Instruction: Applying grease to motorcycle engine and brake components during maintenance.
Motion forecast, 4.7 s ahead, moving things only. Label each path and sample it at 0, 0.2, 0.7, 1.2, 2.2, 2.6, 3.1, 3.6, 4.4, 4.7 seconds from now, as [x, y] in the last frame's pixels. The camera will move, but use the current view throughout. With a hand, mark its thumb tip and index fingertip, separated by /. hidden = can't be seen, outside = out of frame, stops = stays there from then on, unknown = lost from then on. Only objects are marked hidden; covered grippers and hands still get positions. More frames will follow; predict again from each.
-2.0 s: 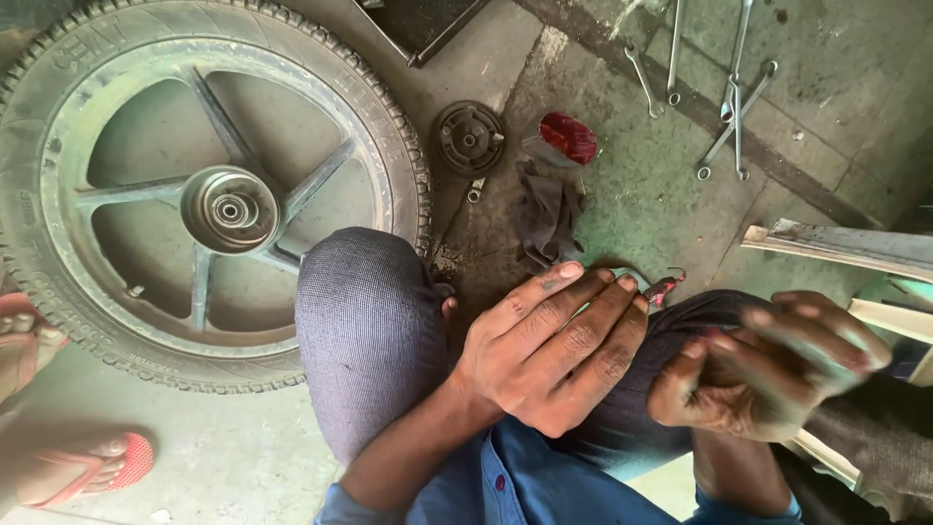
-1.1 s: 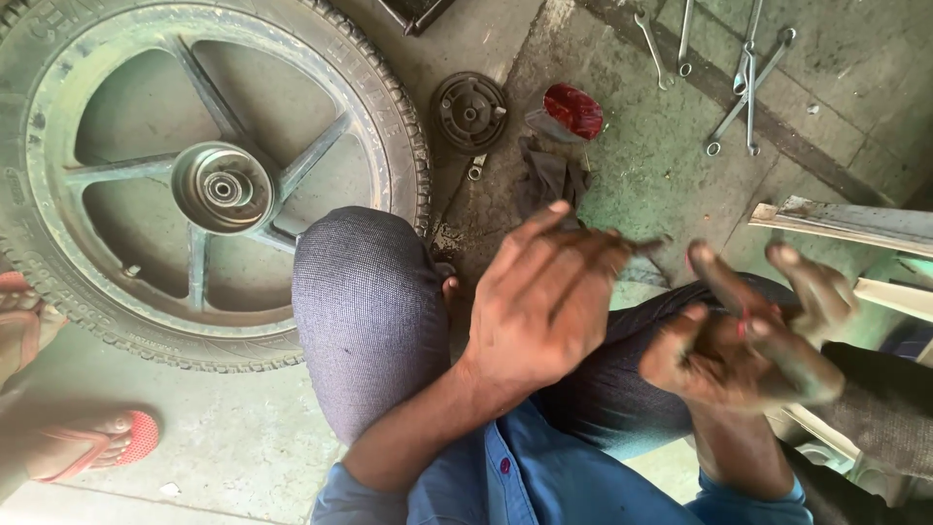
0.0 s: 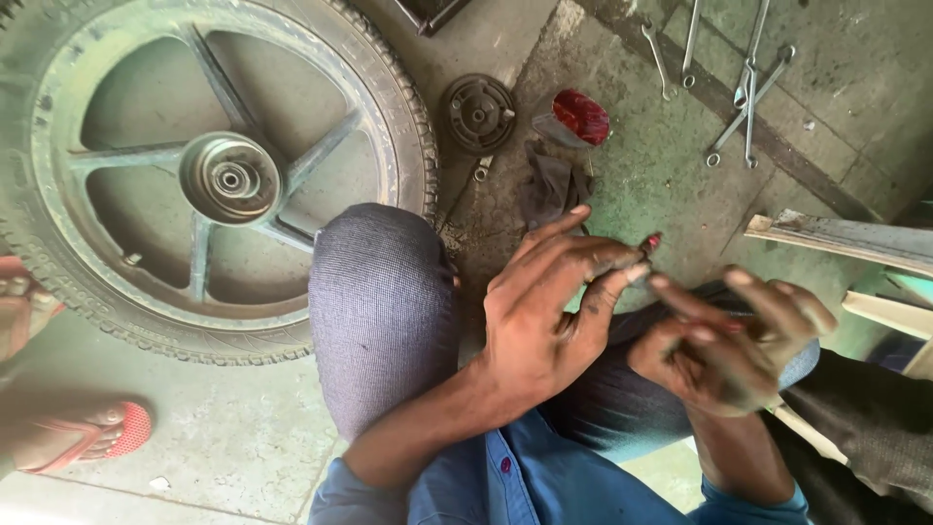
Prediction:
small metal brake spring: [647, 248] [652, 253] [685, 275] [667, 239] [661, 236] [679, 243] [675, 240] [679, 247] [688, 257] [696, 264]
left hand: [625, 273]/[629, 258] [632, 288]/[635, 268] [653, 312]/[671, 286] [653, 258]/[637, 248] [643, 256]/[639, 251] [662, 262]/[652, 254] [660, 258]/[650, 250] [667, 265]/[649, 258] [678, 273]/[666, 271] [677, 285]/[665, 279]
right hand: [674, 305]/[698, 309] [694, 316]/[706, 273] [686, 320]/[754, 294] [705, 312]/[808, 303] [647, 380]/[760, 263] [643, 387]/[742, 256] [682, 394]/[686, 259] [694, 379]/[697, 268] [851, 352]/[689, 235] [848, 372]/[706, 288]

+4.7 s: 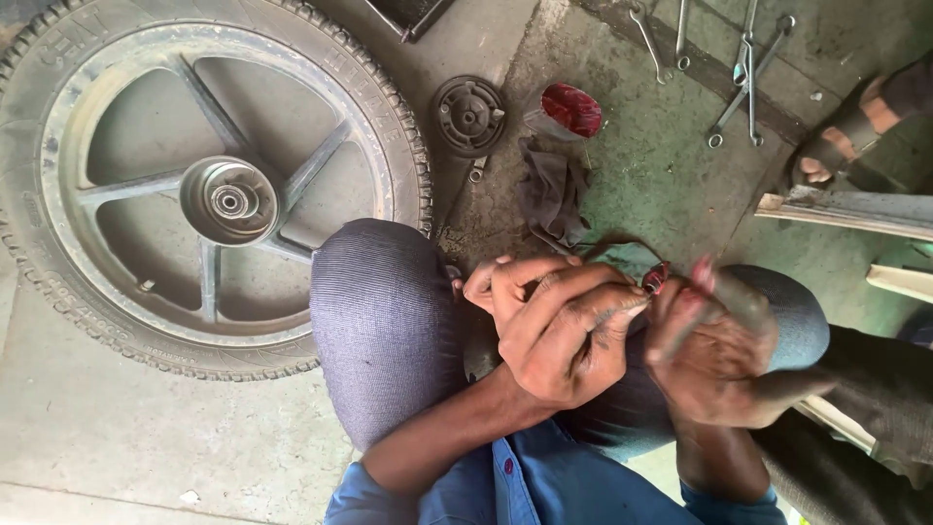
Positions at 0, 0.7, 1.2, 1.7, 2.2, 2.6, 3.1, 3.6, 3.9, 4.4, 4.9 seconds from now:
small metal brake spring: [655, 279] [638, 273] [633, 272] [617, 258] [612, 265] [618, 262] [607, 260] [626, 285] [642, 285] [662, 291] [663, 273]
left hand: [639, 300]/[624, 295] [621, 281]/[607, 274] [618, 282]/[601, 271] [596, 263]/[583, 251] [596, 279]/[584, 265] [603, 281]/[575, 254] [601, 285]/[557, 277] [616, 298]/[580, 275] [624, 295]/[608, 277] [641, 299]/[637, 283] [629, 301]/[643, 276]
right hand: [829, 378]/[683, 297] [708, 408]/[658, 277] [733, 386]/[671, 256] [689, 376]/[709, 267] [761, 448]/[715, 235] [662, 424]/[649, 242] [685, 398]/[649, 260] [647, 298]/[796, 300] [648, 296]/[817, 318] [681, 292]/[861, 261] [638, 360]/[713, 271]

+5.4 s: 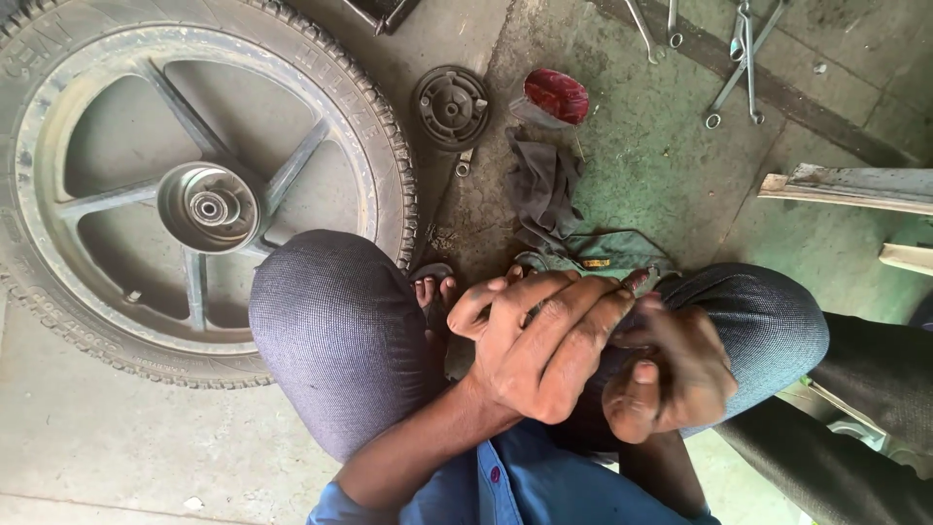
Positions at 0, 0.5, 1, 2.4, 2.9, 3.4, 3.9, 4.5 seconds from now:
left hand: [613, 323]/[612, 284] [612, 326]/[609, 287] [627, 327]/[629, 297] [624, 299]/[617, 289] [617, 303]/[612, 283] [592, 289]/[585, 276] [608, 297]/[598, 285] [649, 375]/[621, 292]
right hand: [642, 363]/[663, 295] [672, 372]/[694, 292] [711, 363]/[687, 312] [792, 433]/[715, 256] [729, 431]/[668, 272] [607, 400]/[667, 296] [600, 327]/[653, 245] [495, 344]/[551, 291]

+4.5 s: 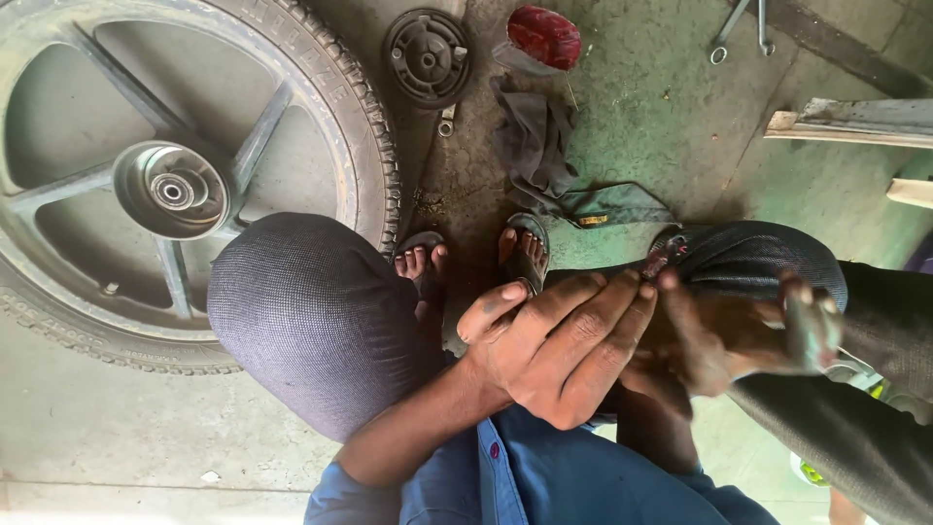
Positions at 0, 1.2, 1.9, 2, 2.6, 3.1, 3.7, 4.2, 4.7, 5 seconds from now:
small metal brake spring: [656, 264] [664, 287] [671, 295] [667, 289] [670, 288] [652, 300] [616, 278] [641, 311] [653, 321] [652, 317]
left hand: [670, 384]/[636, 288] [639, 328]/[648, 307] [651, 377]/[660, 319] [652, 400]/[658, 314] [669, 401]/[655, 317] [649, 367]/[649, 332] [597, 295]/[577, 312] [623, 382]/[618, 405] [626, 357]/[621, 407] [631, 379]/[622, 401]
right hand: [491, 338]/[551, 276] [883, 441]/[849, 271] [705, 436]/[805, 360] [684, 417]/[784, 366] [673, 436]/[765, 410] [689, 382]/[691, 336] [596, 361]/[594, 307] [599, 352]/[604, 324] [599, 358]/[609, 330] [600, 347]/[603, 331]

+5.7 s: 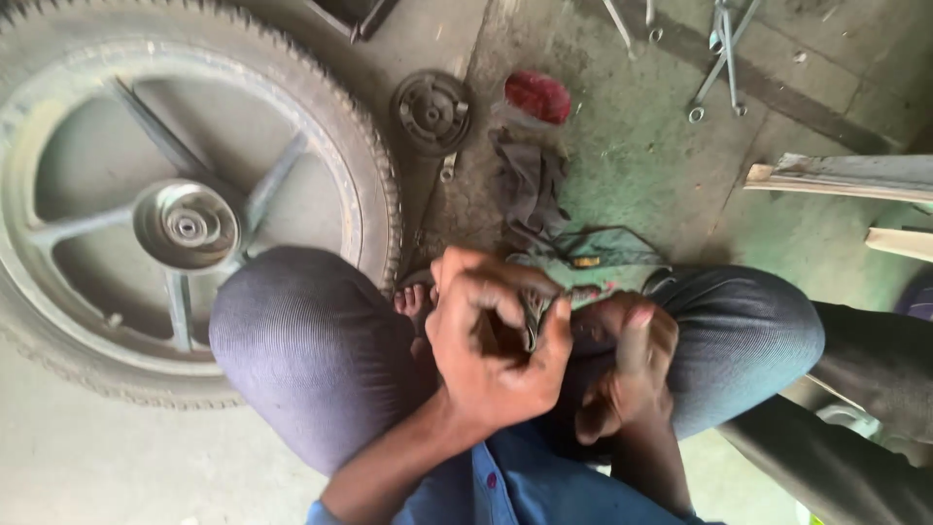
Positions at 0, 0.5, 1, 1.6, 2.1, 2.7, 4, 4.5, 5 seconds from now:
small metal brake spring: [582, 295] [573, 278] [578, 279] [589, 287] [597, 296] [604, 297] [571, 285] [601, 302] [607, 304]
left hand: [563, 302]/[516, 321] [562, 286]/[522, 325] [559, 287]/[510, 317] [565, 298]/[531, 316] [578, 303]/[548, 326] [591, 324]/[576, 326] [560, 311]/[529, 319] [590, 373]/[584, 374] [592, 391]/[586, 396]
right hand: [572, 408]/[641, 310] [572, 416]/[586, 278] [606, 378]/[606, 290] [647, 316]/[722, 243] [623, 296]/[702, 238] [629, 303]/[650, 215] [607, 343]/[686, 353] [621, 334]/[675, 347] [601, 319]/[615, 301]

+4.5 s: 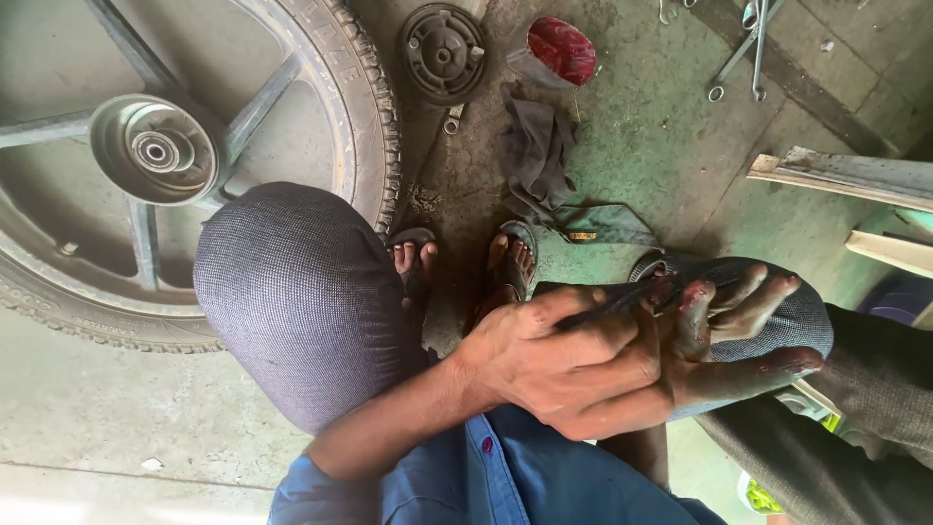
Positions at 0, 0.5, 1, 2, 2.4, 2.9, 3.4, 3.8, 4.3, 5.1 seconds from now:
small metal brake spring: [660, 289] [668, 292] [684, 296] [674, 313] [619, 302] [665, 273] [633, 268] [648, 276] [651, 277] [667, 300]
left hand: [636, 366]/[629, 366] [640, 385]/[630, 390] [645, 385]/[624, 389] [654, 385]/[641, 389] [635, 365]/[594, 375] [628, 279]/[566, 290] [624, 288]/[573, 297] [637, 304]/[602, 325] [648, 308]/[611, 318] [653, 321]/[600, 334]
right hand: [659, 322]/[714, 343] [651, 306]/[679, 290] [666, 312]/[791, 373] [645, 315]/[797, 332] [633, 344]/[703, 348] [663, 286]/[738, 342] [657, 299]/[740, 326] [685, 303]/[805, 348] [608, 328]/[739, 326] [754, 300]/[857, 304]

